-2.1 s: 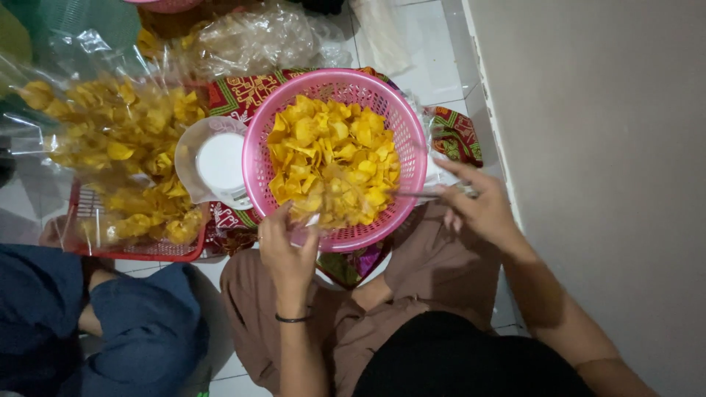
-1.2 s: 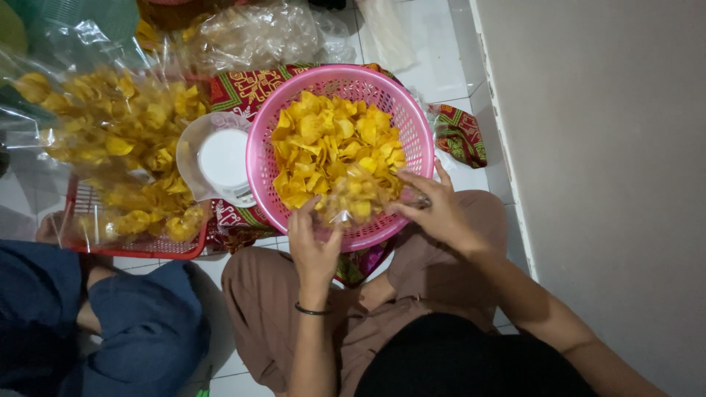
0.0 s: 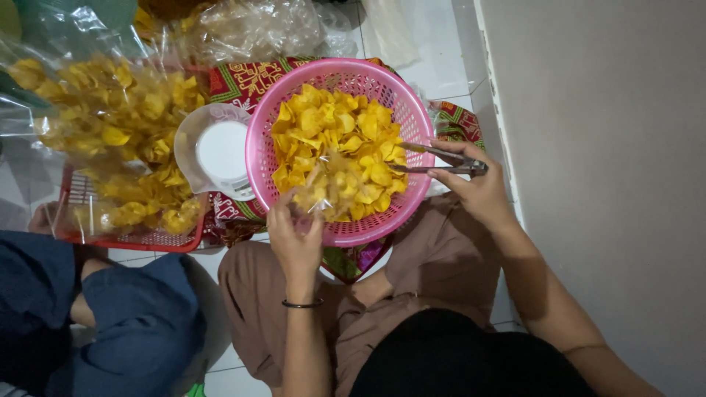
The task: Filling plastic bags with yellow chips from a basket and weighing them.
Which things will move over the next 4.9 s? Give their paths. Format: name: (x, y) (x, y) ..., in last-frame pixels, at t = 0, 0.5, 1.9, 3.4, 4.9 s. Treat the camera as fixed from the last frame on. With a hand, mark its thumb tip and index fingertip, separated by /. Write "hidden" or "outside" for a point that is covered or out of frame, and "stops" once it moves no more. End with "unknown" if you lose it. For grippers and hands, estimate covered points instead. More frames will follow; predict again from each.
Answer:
metal tongs: (443, 161) (433, 184) (493, 175) (449, 225) (501, 244)
small clear plastic bag of chips: (331, 190) (333, 186) (358, 191) (392, 219) (425, 236)
left hand: (320, 213)/(296, 191) (326, 211)/(303, 188) (349, 213)/(324, 183) (427, 243)/(384, 194) (436, 242)/(421, 207)
right hand: (429, 175)/(438, 145) (416, 196)/(417, 179) (511, 178)/(501, 156) (423, 217)/(427, 216) (462, 241)/(462, 247)

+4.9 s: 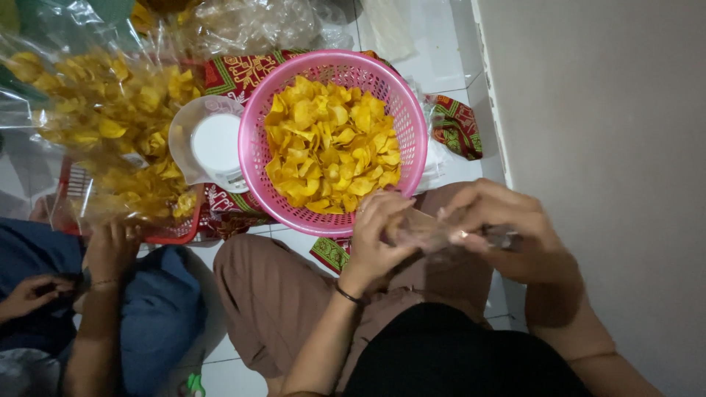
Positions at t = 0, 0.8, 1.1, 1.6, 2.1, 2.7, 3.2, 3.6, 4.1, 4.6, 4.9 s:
metal tongs: (494, 237) (492, 163) (405, 162) (423, 175) (394, 204) (407, 188) (497, 167) (436, 179) (468, 155) (392, 166) (382, 173)
small clear plastic bag of chips: (419, 229) (340, 178) (344, 175) (339, 171) (341, 174) (339, 174) (341, 172) (339, 177) (317, 177) (285, 181) (286, 176)
yellow chip: hidden hidden hidden hidden hidden hidden (405, 151) (367, 165) hidden hidden hidden
left hand: (430, 236)/(415, 201) (321, 189)/(309, 193) (323, 189)/(310, 189) (322, 187)/(309, 189) (326, 187)/(312, 189) (327, 184)/(313, 189) (326, 185)/(314, 188) (329, 187)/(314, 190) (325, 189)/(305, 187) (316, 192)/(280, 176) (318, 193)/(285, 178)
right hand: (455, 234)/(455, 241) (525, 143)/(493, 158) (381, 159)/(388, 152) (410, 195)/(412, 161) (381, 211)/(383, 188) (383, 203)/(392, 182) (473, 197)/(502, 153) (413, 208)/(419, 165) (448, 186)/(471, 136) (369, 183)/(380, 147) (361, 194)/(377, 163)

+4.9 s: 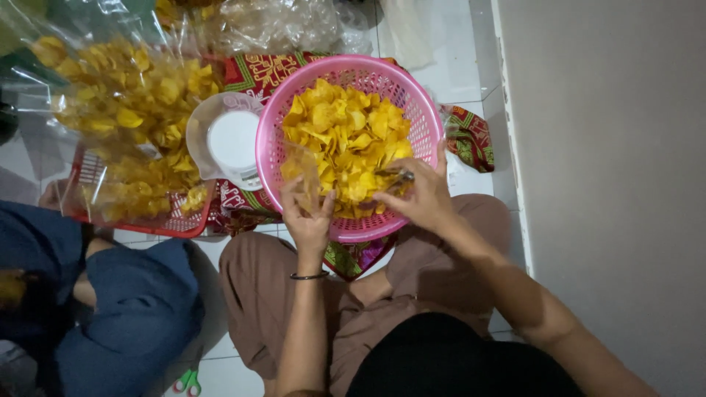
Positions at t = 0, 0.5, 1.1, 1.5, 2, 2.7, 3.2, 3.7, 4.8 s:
metal tongs: (397, 179) (394, 182) (414, 162) (406, 171) (394, 196) (405, 193) (405, 193) (448, 173) (460, 188)
small clear plastic bag of chips: (303, 174) (314, 165) (315, 165) (313, 166) (317, 166) (315, 167) (319, 168) (326, 170) (343, 178)
left hand: (333, 193)/(302, 177) (335, 187)/(310, 178) (329, 185)/(308, 180) (330, 186)/(308, 179) (327, 185)/(305, 179) (326, 185)/(304, 179) (331, 186)/(306, 179) (332, 186)/(309, 177) (340, 193)/(318, 177)
right hand: (375, 197)/(392, 168) (375, 199)/(387, 172) (397, 170)/(412, 148) (394, 181)/(411, 152) (369, 215)/(381, 187) (383, 204)/(391, 187) (387, 200)/(393, 189) (439, 174)/(448, 164) (443, 191)/(465, 177)

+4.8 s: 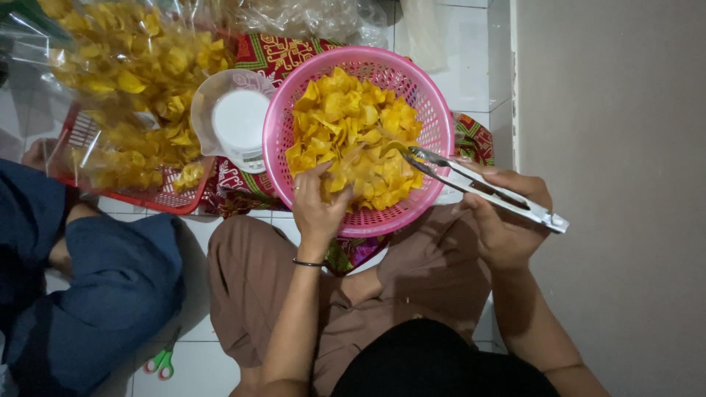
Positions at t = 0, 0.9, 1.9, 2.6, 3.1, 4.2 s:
metal tongs: (485, 190) (493, 178) (385, 197) (426, 161) (408, 176) (434, 160)
small clear plastic bag of chips: (355, 168) (341, 155) (318, 165) (319, 158) stops
left hand: (350, 183)/(330, 164) (348, 179)/(319, 159) (339, 178)/(315, 156) (338, 175)/(315, 156) (341, 175)/(318, 157) (344, 180)/(326, 169)
right hand: (468, 190)/(491, 178) (472, 196)/(519, 161) (362, 203)/(374, 173) (406, 167)/(426, 145) (382, 186)/(393, 168) (416, 163)/(426, 153)

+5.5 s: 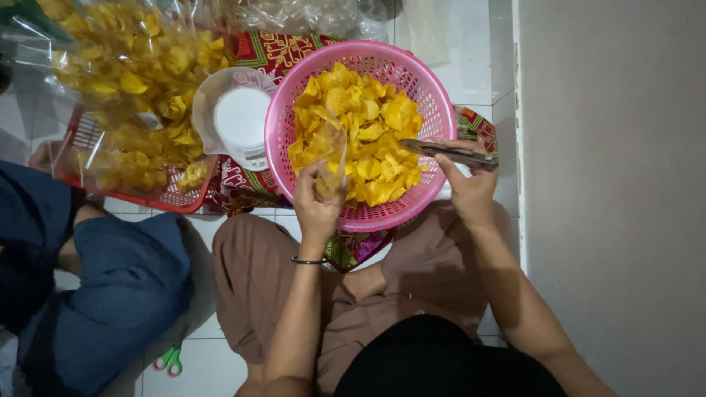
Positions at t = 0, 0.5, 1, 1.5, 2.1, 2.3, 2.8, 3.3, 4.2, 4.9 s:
metal tongs: (449, 153) (533, 157) (515, 166) (507, 171) (517, 169) (485, 177) (472, 192) (471, 198) (463, 246) (511, 171)
small clear plastic bag of chips: (328, 154) (357, 155) (359, 158) (359, 159) (359, 155) (359, 160) (369, 172) (405, 194) (421, 226) (333, 162)
yellow chip: hidden (415, 123) (399, 132) (395, 135) hidden hidden hidden hidden hidden hidden
left hand: (346, 177)/(327, 161) (354, 181)/(326, 158) (354, 185)/(328, 156) (354, 186)/(328, 154) (355, 181)/(332, 153) (358, 183)/(331, 152) (375, 195)/(349, 161) (404, 213)/(385, 175) (435, 235)/(426, 215) (331, 166)/(313, 158)
right hand: (430, 157)/(445, 145) (521, 164)/(544, 145) (503, 175)/(529, 154) (486, 180)/(515, 160) (493, 172)/(520, 160) (453, 188)/(483, 160) (437, 205)/(459, 180) (446, 204)/(450, 193) (440, 248)/(444, 248) (551, 170)/(494, 156)

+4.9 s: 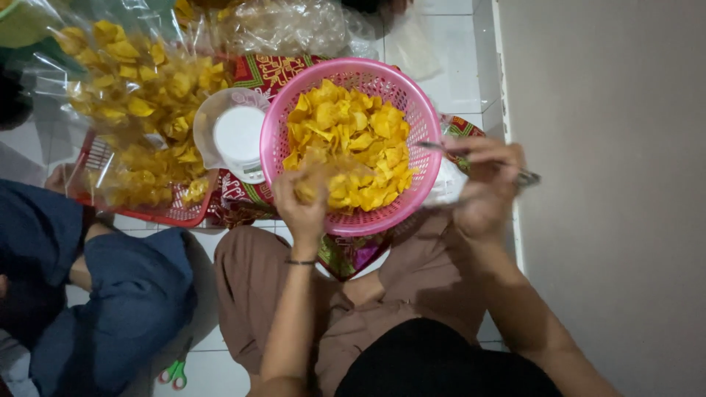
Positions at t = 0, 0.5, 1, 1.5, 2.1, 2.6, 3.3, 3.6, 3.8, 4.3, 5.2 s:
metal tongs: (485, 174) (410, 190) (381, 183) (398, 167) (391, 113) (395, 117) (427, 131) (405, 131) (409, 139) (512, 134) (443, 162)
small clear plastic bag of chips: (325, 176) (316, 171) (319, 172) (319, 168) (318, 166) (318, 164) (319, 163) (325, 163) (329, 162) (339, 158) (338, 164)
yellow chip: hidden hidden hidden hidden hidden hidden hidden hidden hidden (418, 121) (353, 151)
right hand: (520, 171)/(470, 161) (385, 209)/(397, 174) (367, 195)/(374, 164) (379, 183)/(385, 166) (368, 119)/(381, 99) (374, 124)/(381, 114) (412, 138)/(425, 119) (381, 150)/(387, 114) (384, 153)/(387, 138) (509, 135)/(519, 125) (418, 164)/(441, 146)

